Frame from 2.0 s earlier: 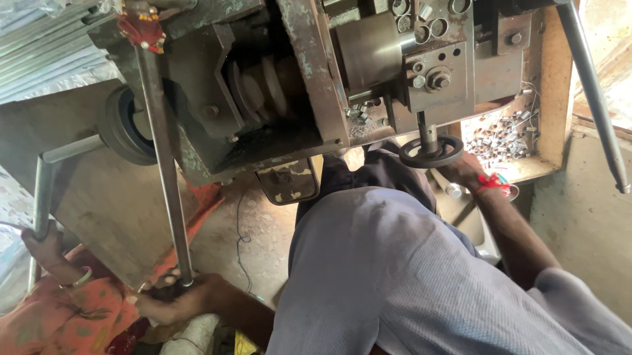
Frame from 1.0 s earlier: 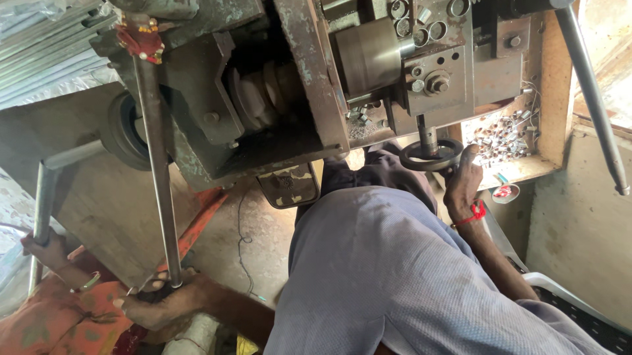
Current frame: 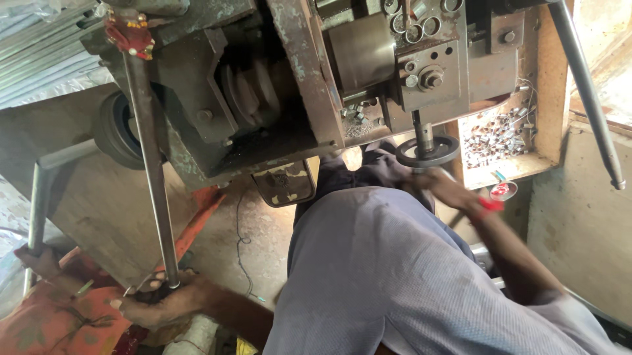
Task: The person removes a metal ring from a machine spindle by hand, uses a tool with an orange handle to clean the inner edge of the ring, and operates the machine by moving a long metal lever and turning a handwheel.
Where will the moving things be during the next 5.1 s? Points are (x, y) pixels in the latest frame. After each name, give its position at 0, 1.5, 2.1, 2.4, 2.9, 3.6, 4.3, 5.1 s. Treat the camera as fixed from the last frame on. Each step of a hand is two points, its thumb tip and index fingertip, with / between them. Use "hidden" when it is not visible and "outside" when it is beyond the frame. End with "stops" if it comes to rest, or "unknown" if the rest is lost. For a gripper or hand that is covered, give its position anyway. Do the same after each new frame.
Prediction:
left hand: (161, 266)/(101, 302) (138, 272)/(103, 301) (141, 263)/(97, 298) (156, 269)/(111, 301) (139, 271)/(104, 303) (126, 271)/(85, 303) (109, 302)/(132, 283) (125, 272)/(93, 293)
right hand: (422, 179)/(408, 177) (477, 143)/(447, 168) (414, 152)/(412, 151) (403, 170)/(397, 163) (430, 172)/(423, 171) (474, 143)/(442, 151) (420, 154)/(416, 153) (422, 174)/(417, 171)

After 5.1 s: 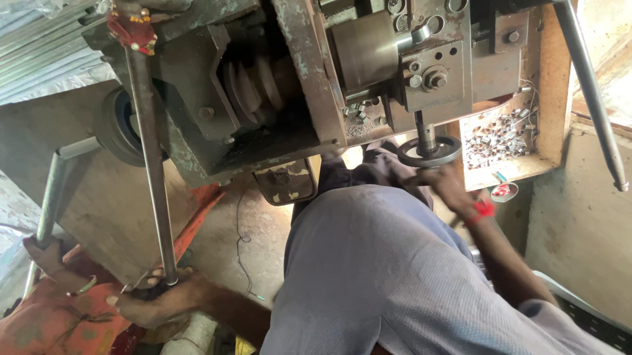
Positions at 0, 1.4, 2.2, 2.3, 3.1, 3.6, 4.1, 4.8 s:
left hand: (124, 273)/(92, 294) (151, 271)/(109, 301) (131, 273)/(97, 312) (144, 263)/(104, 304) (149, 272)/(105, 308) (149, 272)/(107, 305) (148, 274)/(105, 305) (122, 280)/(117, 294)
right hand: (424, 174)/(418, 170) (417, 162)/(409, 173) (399, 167)/(402, 153) (401, 179)/(402, 170) (472, 144)/(438, 149) (427, 158)/(418, 169) (417, 176)/(405, 176) (416, 159)/(414, 160)

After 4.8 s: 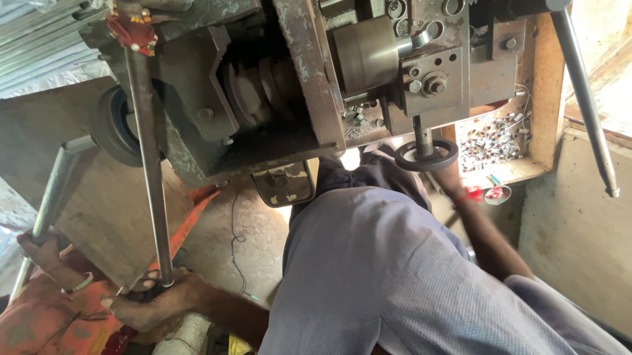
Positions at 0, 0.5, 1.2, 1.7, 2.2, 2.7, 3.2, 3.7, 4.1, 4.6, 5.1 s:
long metal lever: (151, 169) (151, 170) (156, 169) (151, 167) (152, 167) (149, 168) (150, 168) (148, 166) (157, 168) (167, 168) (150, 168)
left hand: (121, 274)/(116, 288) (138, 266)/(139, 289) (113, 299)/(134, 284) (145, 269)/(95, 301) (133, 263)/(89, 298) (139, 270)/(100, 302) (105, 302)/(138, 286) (102, 300)/(141, 292) (166, 267)/(122, 302) (175, 266)/(132, 296) (97, 301)/(136, 285)
right hand: (419, 159)/(416, 159) (474, 148)/(438, 158) (415, 160)/(407, 175) (406, 167)/(396, 169) (431, 173)/(423, 171) (460, 154)/(432, 161) (479, 142)/(452, 172) (428, 147)/(423, 153) (411, 167)/(403, 156) (408, 163)/(404, 153) (438, 158)/(429, 160)

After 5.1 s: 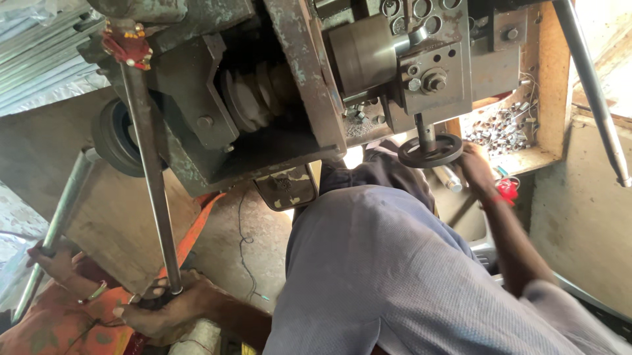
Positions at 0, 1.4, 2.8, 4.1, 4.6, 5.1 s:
left hand: (109, 315)/(146, 295) (150, 275)/(119, 305) (153, 280)/(110, 315) (146, 281)/(108, 306) (134, 287)/(108, 298) (152, 273)/(146, 292)
right hand: (443, 152)/(434, 155) (403, 160)/(410, 163) (438, 172)/(432, 161) (436, 154)/(425, 172) (415, 171)/(406, 171) (420, 171)/(415, 168)

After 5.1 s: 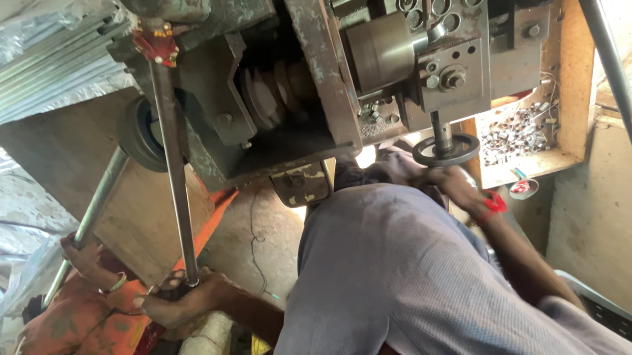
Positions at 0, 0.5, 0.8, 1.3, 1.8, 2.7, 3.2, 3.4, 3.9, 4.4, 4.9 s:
left hand: (165, 266)/(159, 285) (133, 306)/(163, 288) (134, 302)/(167, 291) (136, 305)/(164, 289) (149, 278)/(120, 290) (140, 302)/(166, 287) (136, 300)/(167, 289) (136, 300)/(166, 290) (132, 300)/(164, 288) (179, 281)/(155, 291) (130, 303)/(160, 288)
right hand: (428, 171)/(423, 168) (464, 153)/(445, 169) (495, 142)/(464, 170) (482, 141)/(464, 170) (459, 167)/(450, 170) (427, 163)/(427, 168) (498, 141)/(466, 166) (501, 138)/(471, 166) (435, 152)/(434, 158) (443, 150)/(428, 143) (466, 149)/(454, 152)

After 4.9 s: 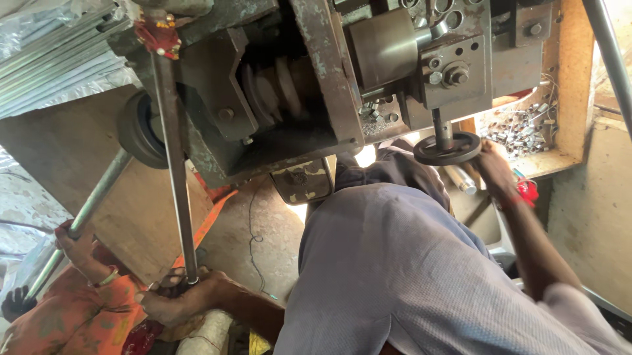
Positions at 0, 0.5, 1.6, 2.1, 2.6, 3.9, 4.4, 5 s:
left hand: (131, 298)/(160, 283) (132, 297)/(158, 284) (131, 299)/(162, 286) (131, 292)/(140, 281) (130, 299)/(117, 285) (134, 294)/(137, 284) (133, 293)/(124, 293) (135, 297)/(142, 283)
right hand: (464, 154)/(453, 157) (493, 144)/(459, 157) (438, 185)/(422, 185) (424, 173)/(422, 163) (455, 155)/(438, 176) (413, 170)/(413, 167) (439, 170)/(432, 170) (485, 145)/(456, 163)

